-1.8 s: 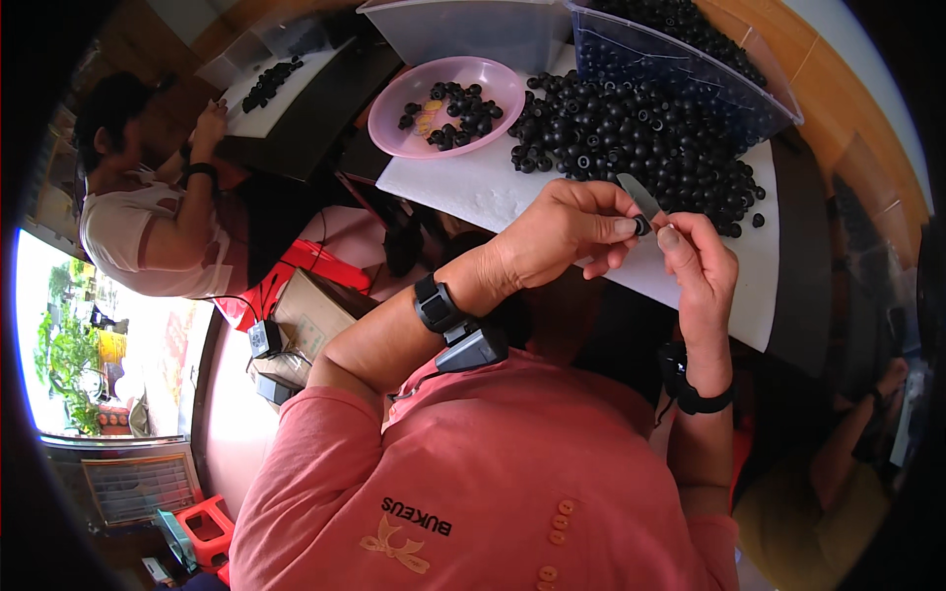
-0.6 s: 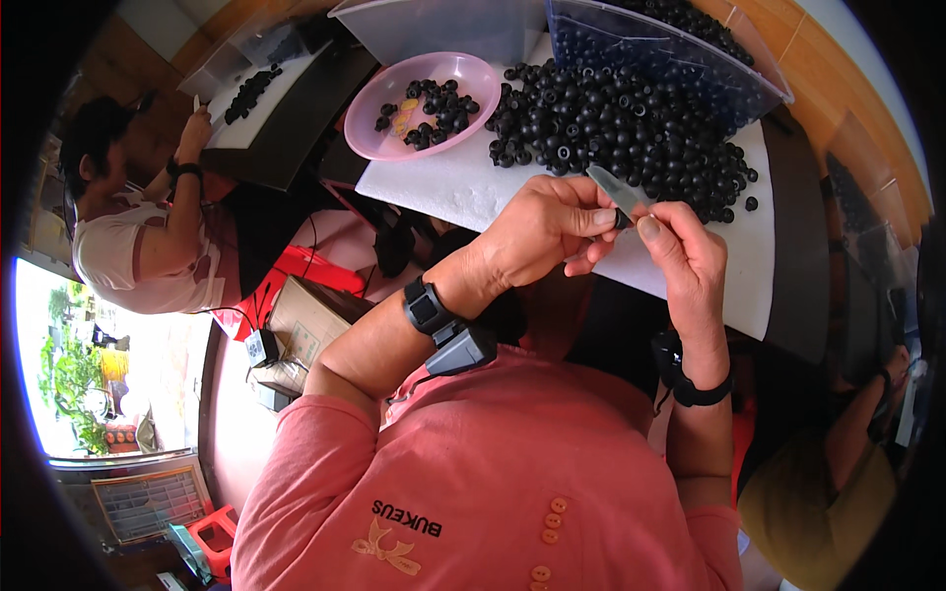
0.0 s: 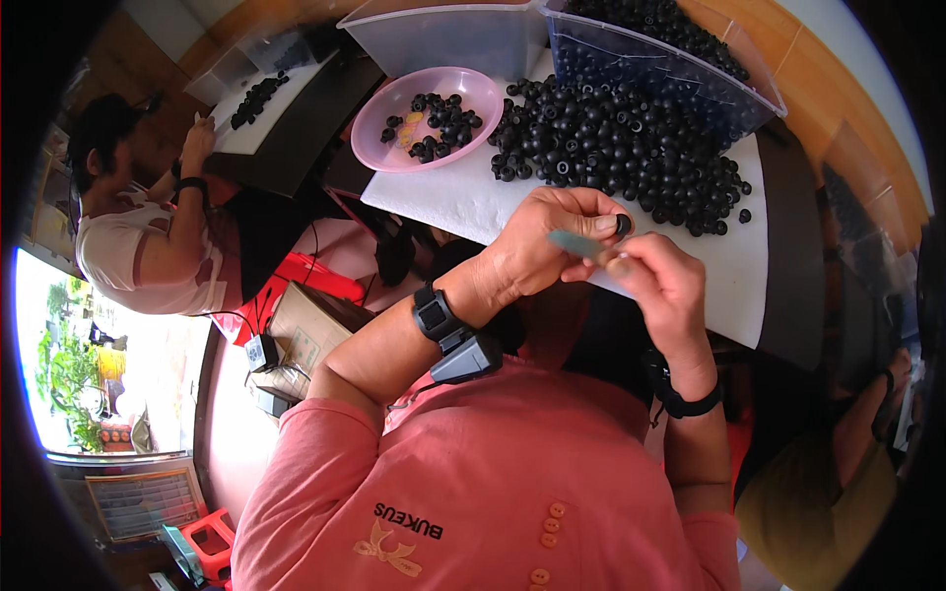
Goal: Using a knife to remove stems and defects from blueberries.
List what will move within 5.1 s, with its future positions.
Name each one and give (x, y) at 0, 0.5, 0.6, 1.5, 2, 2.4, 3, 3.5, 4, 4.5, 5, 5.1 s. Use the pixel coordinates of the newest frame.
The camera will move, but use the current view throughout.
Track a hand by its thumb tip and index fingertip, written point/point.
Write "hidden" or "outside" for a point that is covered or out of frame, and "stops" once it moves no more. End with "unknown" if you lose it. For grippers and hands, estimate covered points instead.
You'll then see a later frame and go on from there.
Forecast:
small knife with pale handle: (599, 254) (647, 263) (640, 280) (714, 234) (709, 231) (694, 223) (662, 225) (633, 242) (660, 208) (647, 276) (630, 262) (644, 263)
dark round berry: (622, 225) (620, 244) (627, 251) hidden hidden hidden hidden hidden hidden hidden hidden hidden
dark round berry: hidden hidden hidden hidden hidden (597, 220) (625, 223) (628, 227) (628, 248) (623, 233) stops
left hand: (617, 217)/(620, 229) (628, 238)/(644, 250) (618, 240)/(639, 247) (578, 166)/(580, 149) (588, 158)/(585, 150) (586, 228)/(592, 214) (611, 210)/(627, 222) (611, 219)/(628, 224) (612, 231)/(625, 240) (609, 221)/(627, 231) stops
right hand: (617, 258)/(622, 256) (636, 260)/(645, 235) (632, 262)/(636, 240) (677, 230)/(691, 219) (669, 235)/(686, 223) (693, 230)/(684, 215) (666, 240)/(662, 216) (636, 258)/(651, 231) (660, 232)/(672, 212) (630, 270)/(643, 234) (619, 263)/(630, 223) (626, 264)/(647, 219)

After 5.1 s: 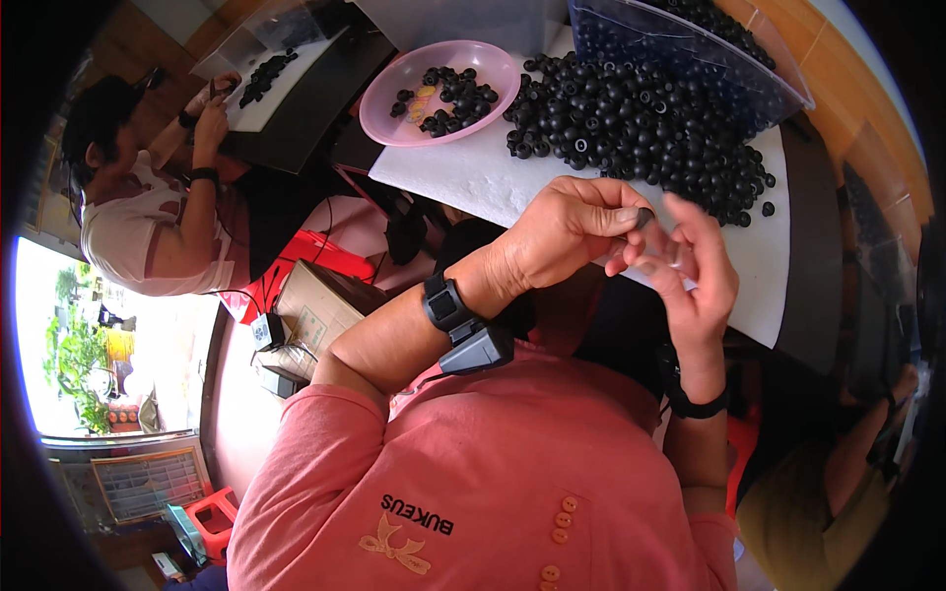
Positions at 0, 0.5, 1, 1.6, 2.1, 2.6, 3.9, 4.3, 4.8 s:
small knife with pale handle: (667, 251) (671, 224) (663, 212) (659, 216) (659, 223) (696, 203) (729, 211) (730, 216) (682, 226)
dark round berry: hidden hidden hidden hidden hidden hidden hidden (625, 207) (649, 229)
left hand: (632, 206)/(649, 220) (629, 202)/(643, 220) (633, 207)/(642, 221) (629, 208)/(637, 224) (631, 204)/(646, 223) (635, 201)/(646, 218) (598, 179)/(600, 167) (613, 214)/(620, 200) (637, 217)/(655, 224)
right hand: (647, 251)/(671, 205) (688, 224)/(680, 229) (682, 208)/(670, 222) (677, 211)/(665, 223) (674, 212)/(664, 228) (672, 216)/(681, 218) (734, 216)/(707, 206) (720, 226)/(710, 203) (644, 241)/(650, 213)

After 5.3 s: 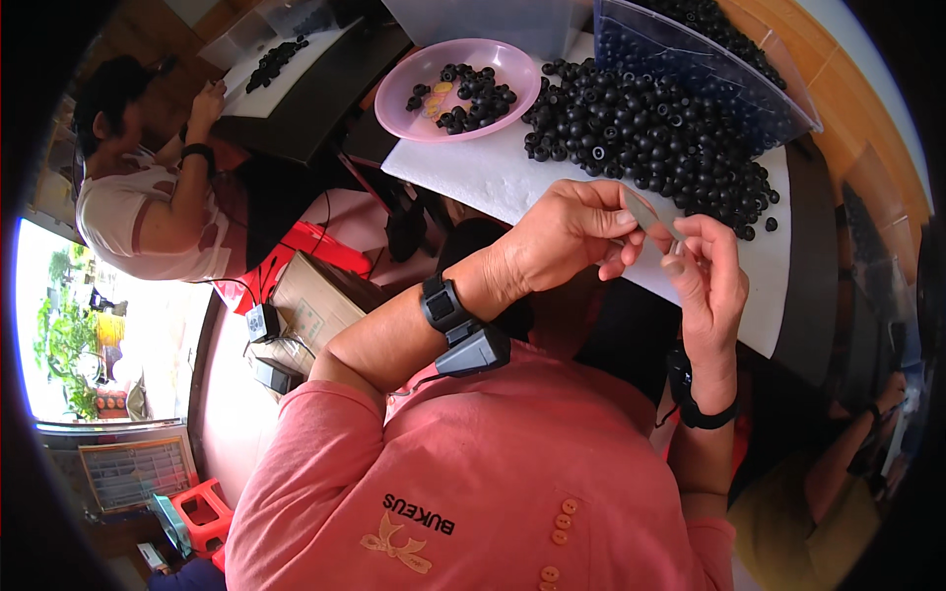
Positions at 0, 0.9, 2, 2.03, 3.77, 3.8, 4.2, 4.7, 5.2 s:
small knife with pale handle: (665, 236) (665, 220) (652, 225) (651, 228) (729, 225) (730, 227) (729, 227) (732, 233) (675, 212)
dark round berry: hidden hidden hidden hidden hidden hidden (614, 182) (627, 196) (648, 218)
left hand: (636, 210)/(648, 221) (638, 223)/(649, 228) (634, 224)/(642, 234) (635, 220)/(644, 231) (596, 173)/(608, 159) (595, 171)/(606, 157) (607, 194)/(611, 179) (613, 198)/(617, 187) (641, 211)/(647, 217)
right hand: (672, 250)/(682, 229) (683, 228)/(666, 243) (671, 229)/(658, 246) (665, 234)/(654, 251) (714, 237)/(714, 209) (714, 237)/(713, 209) (713, 237)/(713, 210) (732, 242)/(715, 217) (687, 226)/(681, 211)

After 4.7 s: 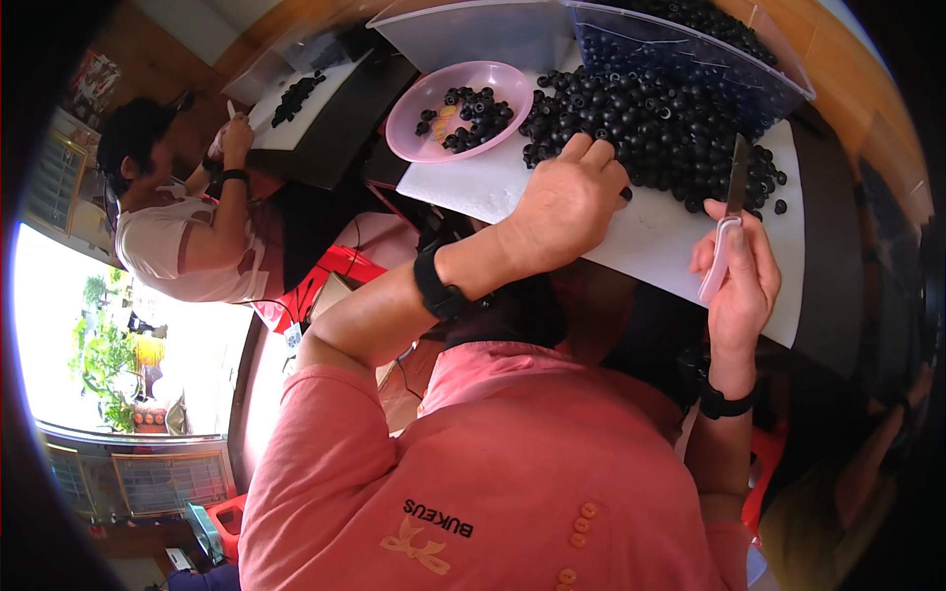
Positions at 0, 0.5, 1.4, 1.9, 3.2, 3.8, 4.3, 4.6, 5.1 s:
small knife with pale handle: (730, 217) (668, 203) (654, 202) (656, 203) (656, 214) (701, 207) stops
dark round berry: (625, 194) (642, 211) (644, 213) (646, 218) (645, 223) (478, 150) hidden hidden hidden
left hand: (612, 198)/(614, 186) (633, 206)/(642, 211) (634, 205)/(644, 214) (632, 204)/(644, 222) (631, 212)/(643, 231) (485, 111)/(510, 121) (566, 175)/(571, 161) (571, 172)/(571, 165) (629, 224)/(632, 210)
right hand: (731, 225)/(712, 203) (680, 215)/(675, 201) (669, 210)/(663, 220) (666, 215)/(663, 224) (671, 223)/(666, 228) (710, 217)/(689, 212) (714, 220)/(694, 214) (713, 224)/(692, 221) (709, 218)/(691, 213)

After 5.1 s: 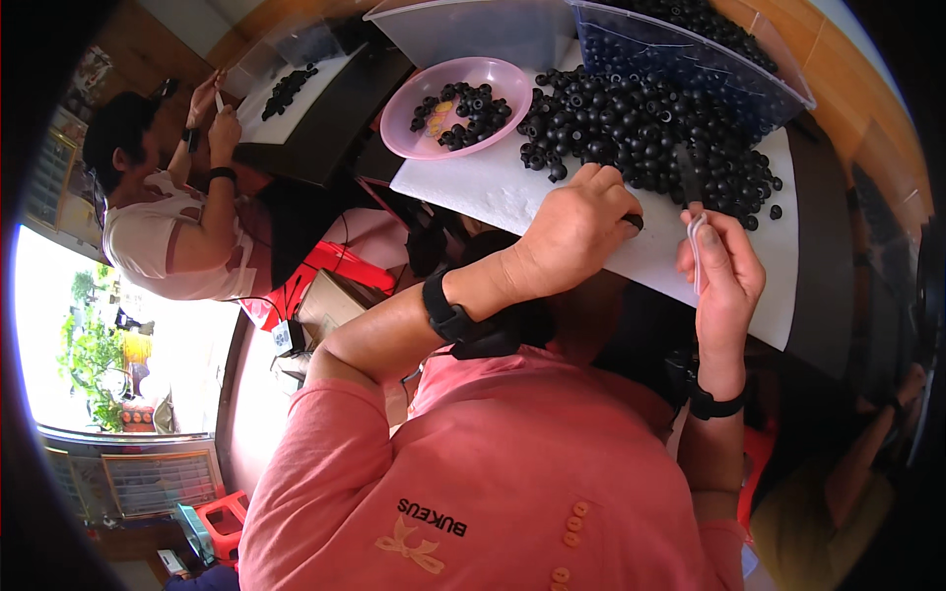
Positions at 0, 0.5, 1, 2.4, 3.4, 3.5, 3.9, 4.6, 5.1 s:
small knife with pale handle: (695, 214) (659, 207) (659, 209) (692, 214) (689, 215) (689, 215) (688, 217) (659, 206) (660, 202)
dark round berry: (633, 222) (645, 219) (647, 221) (535, 192) hidden hidden hidden hidden hidden
dark round berry: hidden hidden hidden hidden (574, 183) (571, 183) (584, 181) (647, 213) (647, 212)
left hand: (627, 227)/(631, 213) (634, 212)/(643, 215) (634, 216)/(641, 218) (531, 152)/(561, 167) (576, 192)/(574, 176) (572, 190)/(569, 172) (571, 187)/(567, 173) (636, 210)/(640, 217) (635, 209)/(644, 212)
right hand: (708, 224)/(690, 218) (674, 215)/(664, 228) (675, 217)/(666, 233) (707, 217)/(684, 225) (706, 220)/(685, 228) (703, 222)/(683, 229) (703, 220)/(682, 228) (673, 212)/(661, 228) (674, 210)/(661, 224)

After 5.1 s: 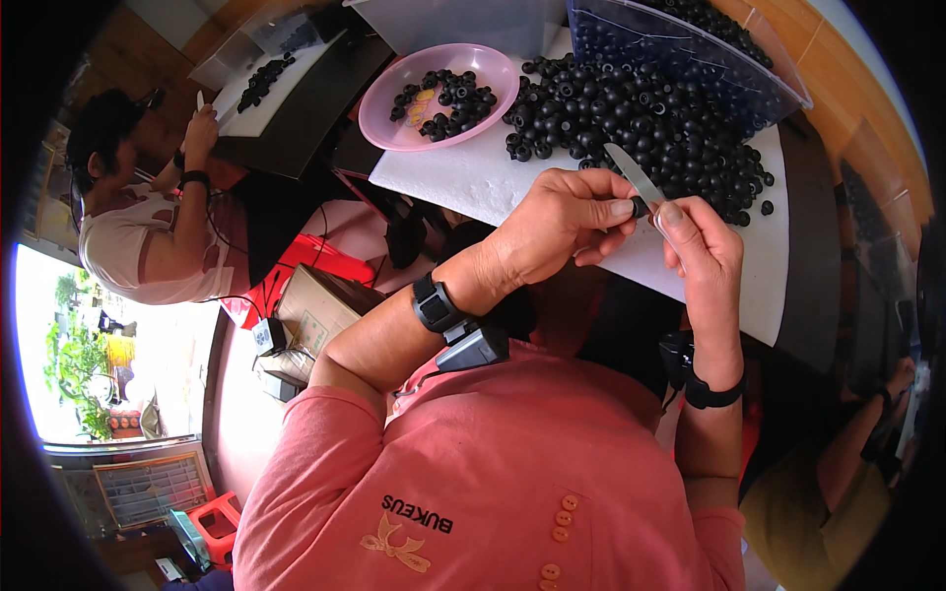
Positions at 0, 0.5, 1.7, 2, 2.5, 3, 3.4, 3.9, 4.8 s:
small knife with pale handle: (652, 197) (653, 197) (648, 201) (647, 212) (707, 212) (680, 188) (666, 205) (656, 204) (695, 210)
right hand: (667, 205)/(652, 219) (668, 206)/(654, 217) (664, 212)/(652, 222) (667, 224)/(658, 235) (667, 225)/(679, 213) (679, 196)/(667, 211) (686, 207)/(672, 231) (676, 210)/(669, 233) (702, 215)/(684, 234)

